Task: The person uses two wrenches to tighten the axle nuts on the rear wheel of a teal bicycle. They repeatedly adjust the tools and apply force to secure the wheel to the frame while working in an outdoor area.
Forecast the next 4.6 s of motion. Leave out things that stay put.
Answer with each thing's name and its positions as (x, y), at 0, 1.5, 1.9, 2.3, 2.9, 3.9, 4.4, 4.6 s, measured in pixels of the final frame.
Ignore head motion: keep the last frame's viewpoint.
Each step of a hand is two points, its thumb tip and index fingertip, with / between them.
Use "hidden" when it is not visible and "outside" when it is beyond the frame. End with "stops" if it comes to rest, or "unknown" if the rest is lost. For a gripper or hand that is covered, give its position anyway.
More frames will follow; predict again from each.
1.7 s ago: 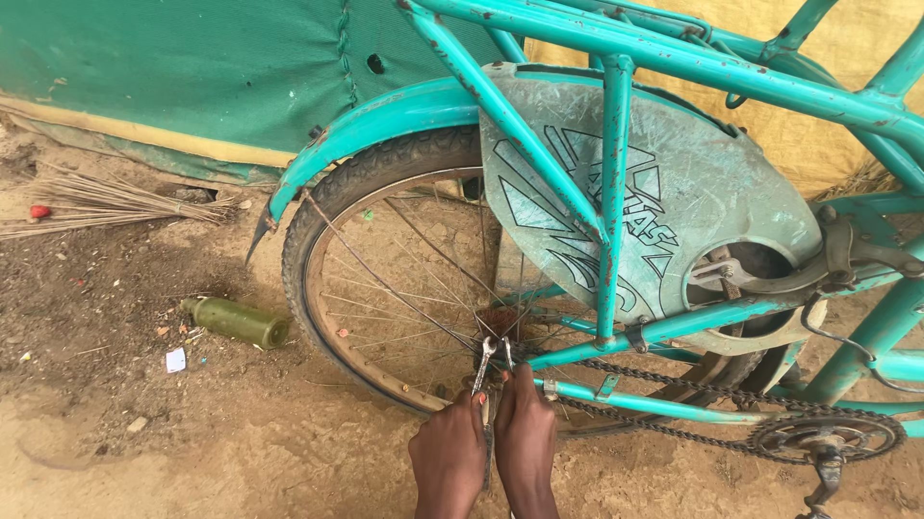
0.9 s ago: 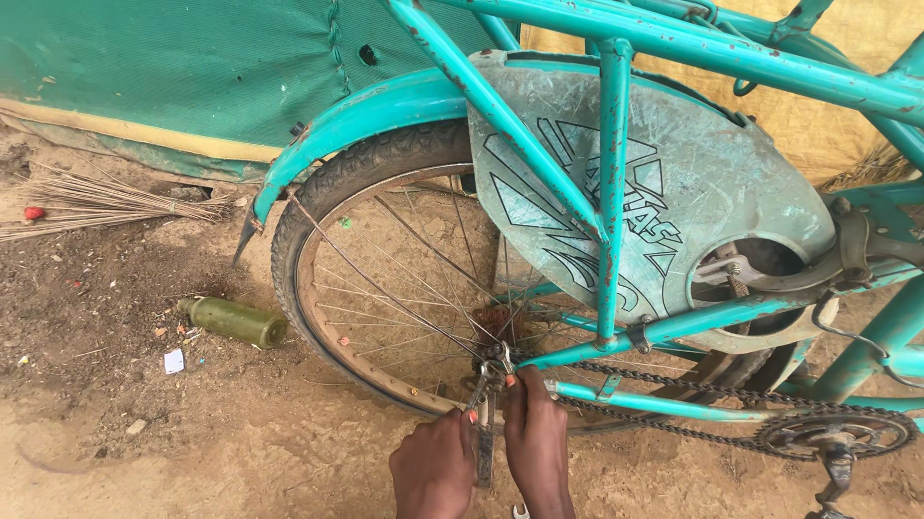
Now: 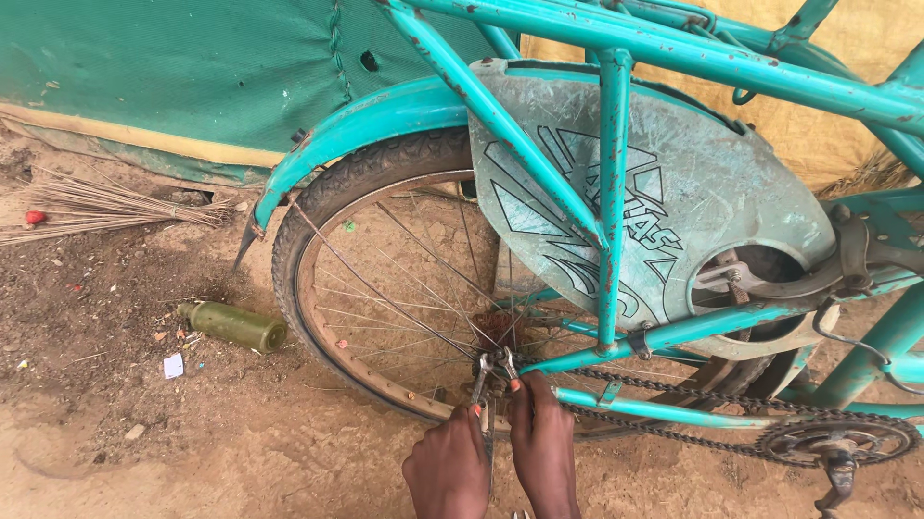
shiny open-end wrench: (478, 386) (488, 377) (495, 379) (502, 380) (470, 380) (481, 394) (475, 386) (469, 379)
darker steel open-end wrench: (513, 375) (557, 386) (537, 379) (535, 382) (528, 369) (587, 387) (538, 384) (596, 384)
left hand: (473, 410)/(466, 429) (477, 396)/(478, 413) (489, 395)/(483, 414) (508, 401)/(497, 417) (456, 412)/(450, 429) (472, 413)/(464, 428) (468, 405)/(461, 429) (460, 399)/(457, 429)
right hand: (521, 386)/(520, 383) (568, 399)/(571, 399) (541, 395)/(547, 380) (545, 396)/(543, 370) (538, 396)/(539, 361) (559, 403)/(564, 400) (544, 407)/(537, 415) (561, 408)/(562, 398)

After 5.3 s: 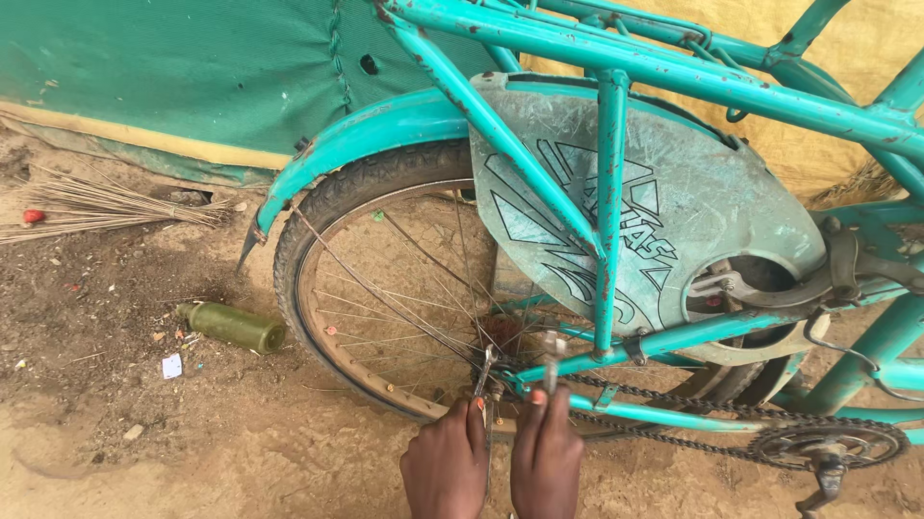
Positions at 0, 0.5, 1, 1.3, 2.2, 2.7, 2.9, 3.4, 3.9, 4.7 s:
shiny open-end wrench: (482, 379) (472, 376) (481, 381) (488, 381) (488, 383) (484, 385) (471, 396) (451, 396) stops
darker steel open-end wrench: (552, 369) (513, 377) (518, 383) (591, 435) (586, 393) (559, 398) (581, 430) (537, 429) (540, 422) (562, 420)
left hand: (475, 405)/(468, 428) (464, 399)/(461, 420) (473, 404)/(468, 426) (479, 401)/(474, 421) (479, 403)/(474, 425) (474, 405)/(467, 426) (460, 418)/(451, 443) (442, 408)/(442, 441) (451, 412)/(454, 432) (452, 412)/(457, 425)
right hand: (535, 402)/(529, 403) (513, 404)/(519, 398) (513, 407)/(514, 411) (592, 447)/(590, 430) (589, 405)/(592, 406) (561, 403)/(561, 409) (590, 442)/(596, 446) (550, 440)/(552, 451) (550, 432)/(552, 438) (566, 428)/(565, 437)

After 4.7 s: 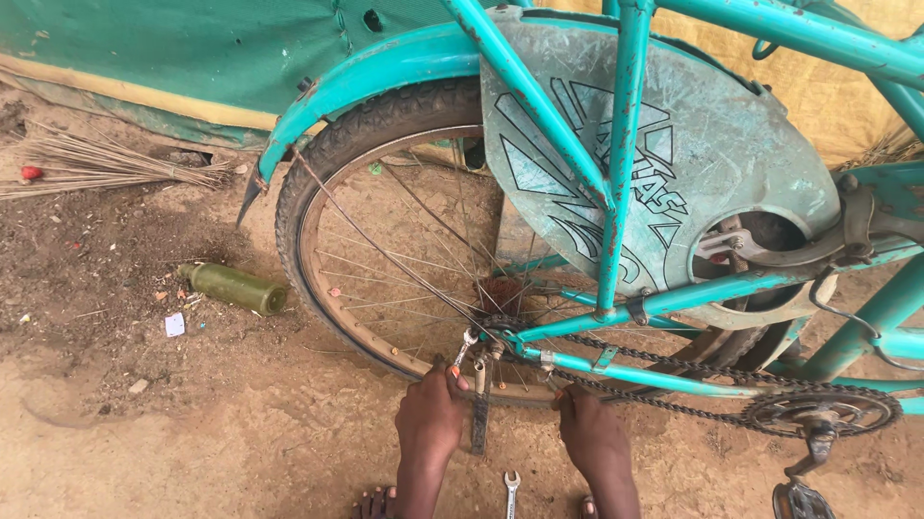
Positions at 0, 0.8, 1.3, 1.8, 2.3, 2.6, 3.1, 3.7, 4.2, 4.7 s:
shiny open-end wrench: (459, 359) (457, 360) (440, 358) (457, 362) (458, 358) (460, 359) (458, 366) (458, 368) (460, 360) (461, 359)
darker steel open-end wrench: (562, 386) (549, 380) (573, 389) (577, 391) (585, 413) (530, 289) (471, 273) (466, 359) (512, 340) (589, 360)
left hand: (453, 375)/(458, 388) (444, 378)/(454, 383) (431, 369)/(436, 386) (449, 379)/(453, 384) (448, 391)/(454, 384) (452, 378)/(453, 375) (455, 369)/(456, 378) (455, 369)/(455, 375) (452, 382)/(451, 378) (452, 380)/(455, 379)
right hand: (565, 394)/(563, 403) (549, 389)/(550, 399) (570, 402)/(576, 409) (573, 407)/(579, 414) (592, 417)/(586, 431) (536, 311)/(534, 323) (470, 289)/(475, 304) (478, 381)/(485, 375) (512, 359)/(518, 373) (571, 375)/(549, 373)

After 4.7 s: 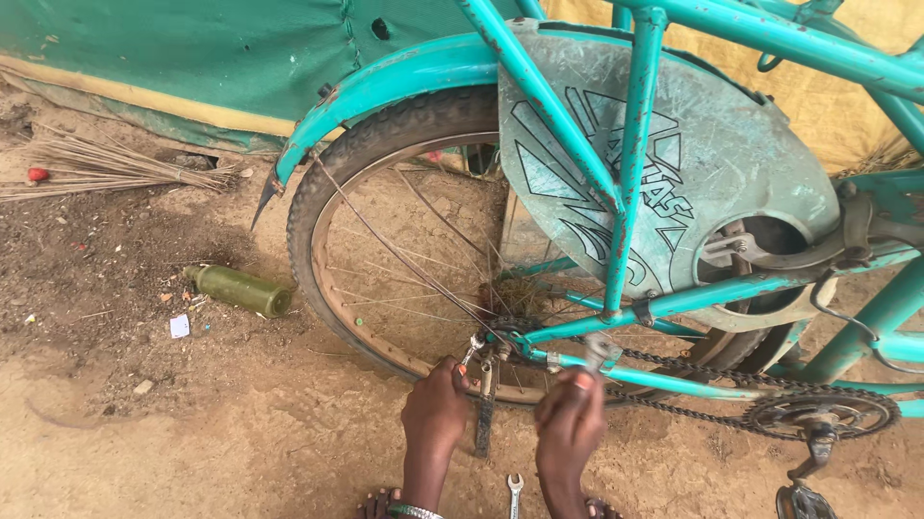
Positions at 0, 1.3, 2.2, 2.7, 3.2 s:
shiny open-end wrench: (466, 359) (706, 449) hidden hidden hidden
darker steel open-end wrench: (593, 360) (732, 429) hidden hidden hidden
bicycle rear wheel: (513, 300) (513, 300) (513, 300) (535, 333) (496, 314)
black bicycle pedal with crank: (803, 503) (803, 503) (745, 502) (751, 507) (770, 513)
left hand: (458, 380)/(460, 379) (700, 451)/(715, 452) unknown
right hand: (576, 375)/(554, 373) (737, 441)/(723, 450) (749, 488)/(738, 488) (758, 490)/(747, 488) (782, 493)/(773, 494)

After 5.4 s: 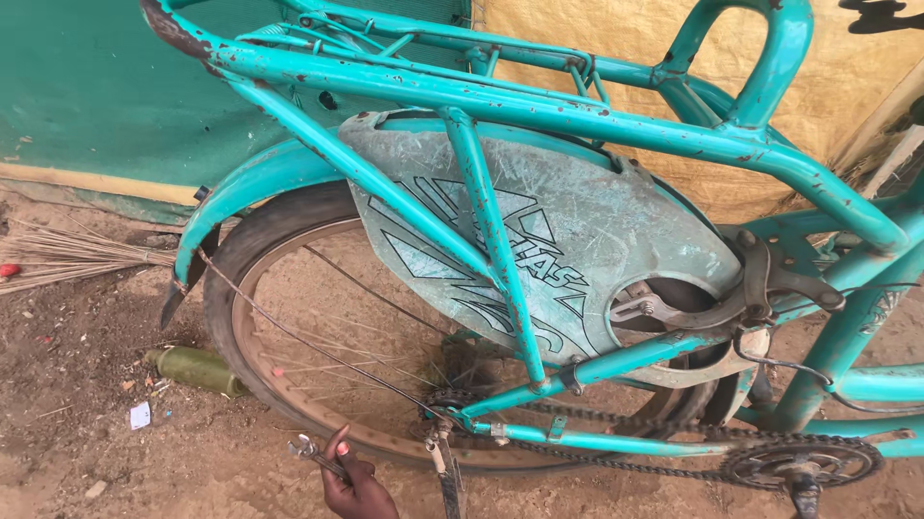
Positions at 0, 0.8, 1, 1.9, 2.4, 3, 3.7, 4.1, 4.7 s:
shiny open-end wrench: (321, 458) (373, 438) (418, 426) (488, 444) (492, 436) (474, 425) (472, 417) (470, 411) (476, 419)
darker steel open-end wrench: (326, 464) (373, 453) (406, 449) (470, 437) (412, 427) (426, 428) (432, 432) (430, 436) (445, 426)
left hand: (342, 445)/(347, 429) (397, 447)/(407, 440) (432, 440)/(437, 438) (481, 456)/(492, 420) (412, 428)/(426, 410) (422, 433)/(422, 434) (435, 436)/(432, 438) (435, 432)/(434, 430) (446, 435)/(442, 426)

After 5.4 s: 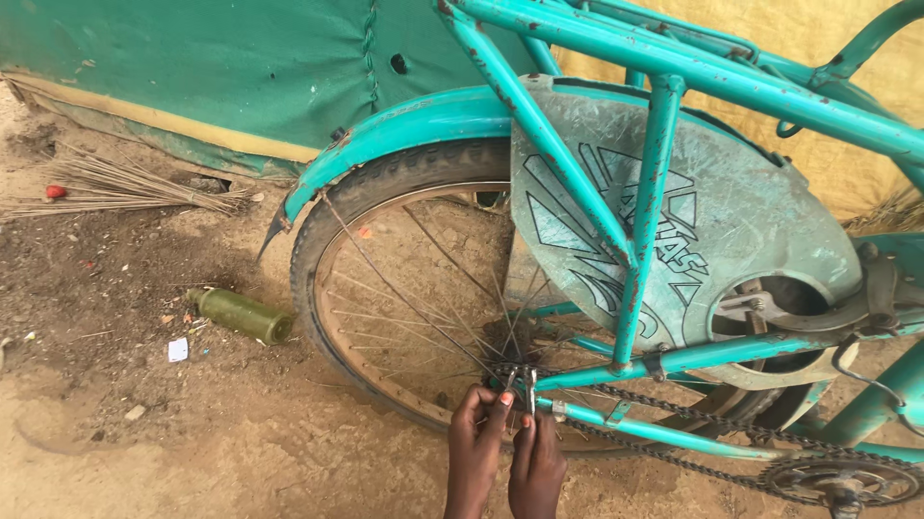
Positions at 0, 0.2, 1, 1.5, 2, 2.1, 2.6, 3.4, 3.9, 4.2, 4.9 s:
shiny open-end wrench: (531, 396) (534, 402) (556, 406) (543, 399) (553, 424) (565, 404) (494, 409) (481, 412) (485, 412) (483, 408) (470, 426)
darker steel open-end wrench: (507, 389) (508, 387) (479, 385) (484, 388) (499, 415) (505, 416) (512, 406) (550, 399) (542, 400) (528, 413) (569, 401)
left hand: (507, 397)/(502, 414) (509, 394)/(504, 410) (477, 386)/(472, 405) (479, 392)/(484, 396) (484, 394)/(502, 393) (489, 395)/(506, 395) (504, 394)/(516, 377) (485, 394)/(483, 377) (470, 388)/(479, 374) (460, 384)/(469, 369) (466, 392)/(470, 388)
right hand: (530, 422)/(525, 418) (531, 430)/(540, 414) (565, 415)/(568, 412) (557, 406)/(557, 404) (566, 427)/(562, 431) (578, 422)/(573, 414) (515, 454)/(506, 420) (562, 411)/(568, 405) (553, 408)/(550, 403) (520, 429)/(520, 421) (586, 397)/(586, 392)

